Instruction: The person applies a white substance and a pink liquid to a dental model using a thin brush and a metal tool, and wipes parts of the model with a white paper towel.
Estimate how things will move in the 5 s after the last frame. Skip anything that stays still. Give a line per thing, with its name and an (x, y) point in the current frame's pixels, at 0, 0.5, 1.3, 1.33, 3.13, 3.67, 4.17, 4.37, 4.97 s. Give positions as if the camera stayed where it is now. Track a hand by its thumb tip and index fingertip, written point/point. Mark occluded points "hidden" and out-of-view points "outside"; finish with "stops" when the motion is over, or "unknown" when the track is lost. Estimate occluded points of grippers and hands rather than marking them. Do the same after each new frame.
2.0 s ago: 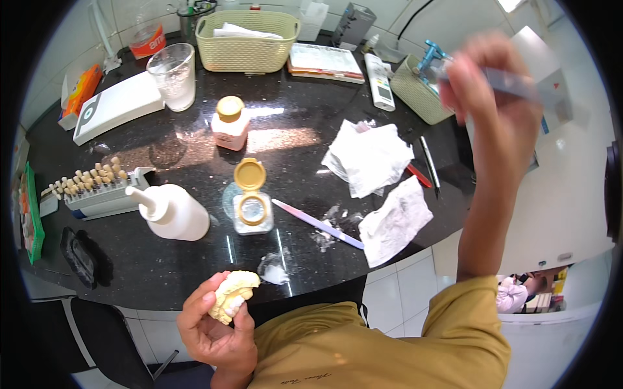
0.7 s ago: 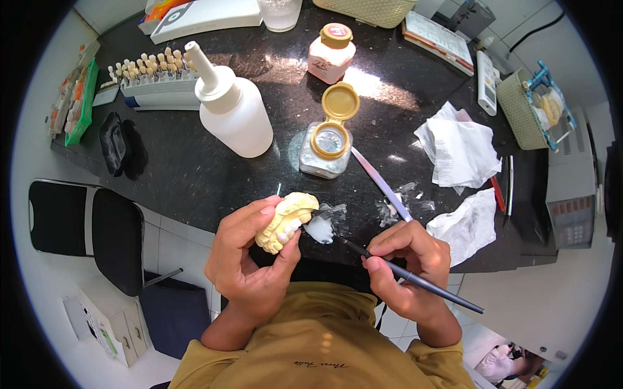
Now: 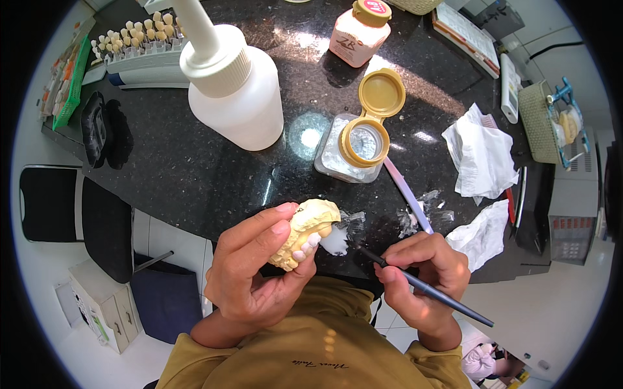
thin dark-handled brush: (422, 285) (424, 286) (391, 305) (384, 306) (375, 306) (375, 305) (374, 305) (374, 304) (414, 294)
left hand: (310, 241)/(282, 220) (306, 242)/(282, 221) (320, 238)/(284, 223) stops
right hand: (381, 270)/(393, 260) (380, 272)/(393, 261) (361, 308)/(381, 291) (358, 307)/(378, 292) (345, 301)/(366, 290) unknown

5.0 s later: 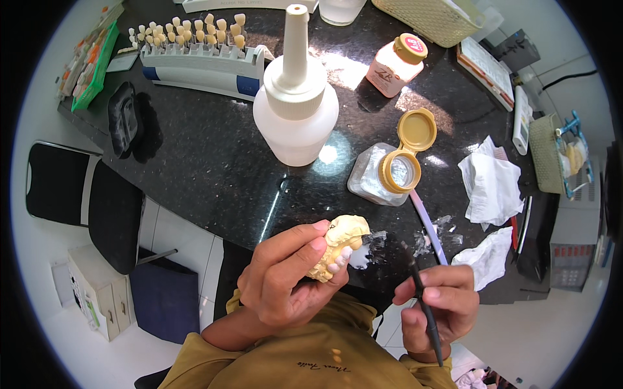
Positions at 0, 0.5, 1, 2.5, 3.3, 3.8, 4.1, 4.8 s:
thin dark-handled brush: (424, 305) (434, 299) (436, 301) (395, 315) stops
right hand: (392, 309)/(420, 292) (397, 287)/(411, 277) (396, 288)/(410, 279) (368, 310)/(387, 299) (366, 312)/(385, 300) stops

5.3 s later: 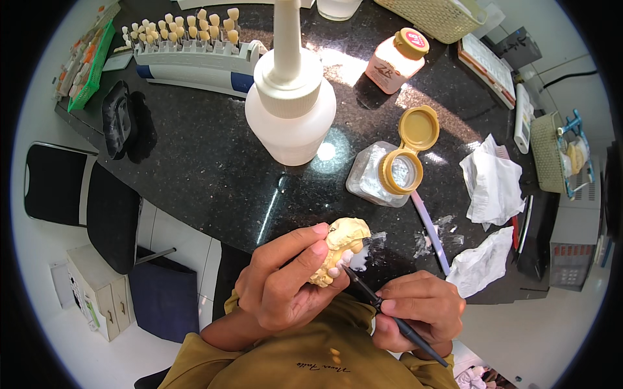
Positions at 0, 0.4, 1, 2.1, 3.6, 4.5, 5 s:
yellow dental model with white teeth: (339, 250) (332, 248) (315, 249) (301, 237) (332, 245) (334, 246) (336, 249)
thin dark-handled brush: (393, 314) (501, 278) outside (498, 296) (431, 299) (422, 311) (395, 316)
left hand: (348, 257)/(324, 244) (341, 255)/(315, 240) (321, 260)/(298, 234) (304, 248)/(283, 223) (331, 252)/(313, 231) (334, 254)/(315, 234) (345, 255)/(318, 236)
right hand: (369, 312)/(386, 300) (484, 302)/(502, 278) outside (494, 282)/(499, 279) (398, 287)/(411, 279) (391, 307)/(406, 295) (369, 313)/(390, 304)

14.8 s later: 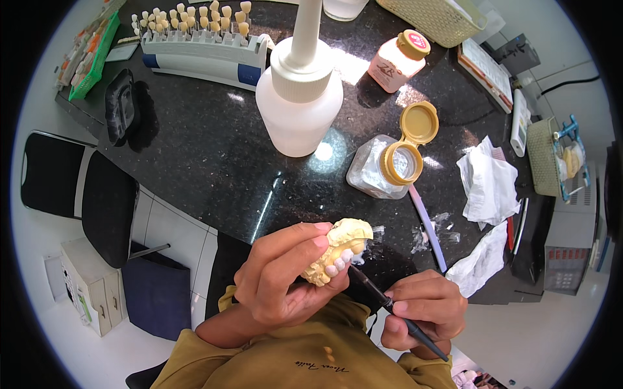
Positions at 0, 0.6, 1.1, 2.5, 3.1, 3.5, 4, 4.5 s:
thin dark-handled brush: (397, 312) (423, 311) (412, 305) (392, 313) stops
left hand: (349, 258)/(325, 239) (335, 258)/(312, 234) (334, 258)/(308, 233) (341, 261)/(313, 238) (344, 263)/(314, 238) (346, 263)/(316, 238) stops
right hand: (376, 312)/(394, 302) (396, 302)/(409, 292) (382, 292)/(394, 282) (361, 316)/(384, 300) (361, 318)/(384, 302) (361, 320)/(384, 301) (362, 316)/(386, 301) (363, 315)/(384, 300)

